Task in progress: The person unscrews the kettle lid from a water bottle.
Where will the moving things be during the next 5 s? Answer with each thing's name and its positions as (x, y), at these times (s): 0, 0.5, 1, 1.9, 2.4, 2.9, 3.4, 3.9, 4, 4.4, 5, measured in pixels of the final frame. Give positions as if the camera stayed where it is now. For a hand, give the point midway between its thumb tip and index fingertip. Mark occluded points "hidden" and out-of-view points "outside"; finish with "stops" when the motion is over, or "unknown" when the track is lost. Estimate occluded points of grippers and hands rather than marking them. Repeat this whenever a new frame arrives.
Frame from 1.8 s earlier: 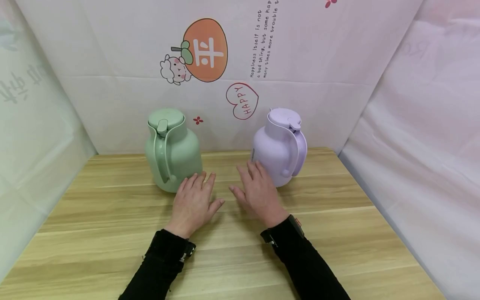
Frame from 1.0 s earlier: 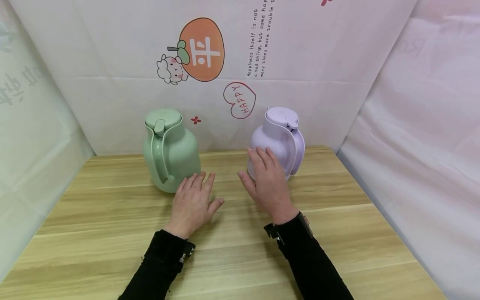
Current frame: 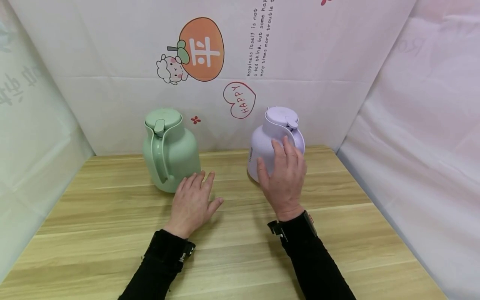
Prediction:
purple kettle: (273, 148) (273, 148) (273, 148) (274, 150) (273, 152) (272, 153) (271, 153) (268, 154) (267, 155) (265, 156) (262, 157)
purple kettle lid: (283, 116) (283, 116) (283, 116) (282, 116) (282, 118) (281, 118) (279, 119) (274, 120) (273, 120) (269, 122) (266, 122)
right hand: (272, 151) (284, 148) (299, 146) (298, 149) (288, 150) (285, 152) (281, 151) (276, 154) (275, 155) (271, 156) (268, 157)

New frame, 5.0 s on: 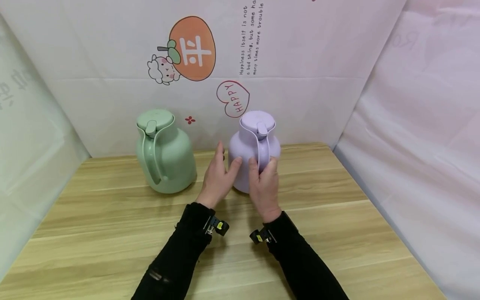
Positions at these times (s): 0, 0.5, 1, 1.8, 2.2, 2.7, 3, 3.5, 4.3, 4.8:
purple kettle: (254, 156) (251, 157) (248, 157) (242, 161) (239, 162) (235, 164) (234, 165) (232, 167) (229, 171) (229, 173)
purple kettle lid: (258, 121) (254, 122) (249, 124) (242, 126) (239, 128) (236, 130) (234, 130) (232, 132) (229, 136) (227, 138)
left hand: (234, 148) (236, 144) (234, 145) (228, 149) (224, 151) (221, 153) (219, 154) (217, 155) (214, 160) (212, 163)
right hand: (261, 156) (257, 157) (252, 160) (245, 165) (242, 167) (238, 170) (237, 171) (235, 173) (233, 179) (232, 183)

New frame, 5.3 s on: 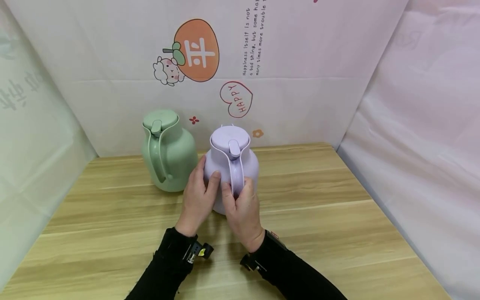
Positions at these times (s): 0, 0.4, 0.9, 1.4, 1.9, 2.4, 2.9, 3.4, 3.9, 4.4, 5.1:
left hand: (216, 163) (215, 162) (212, 142) (240, 128) (250, 142) (248, 145) (247, 145) (249, 145) (251, 143) (251, 144) (246, 141)

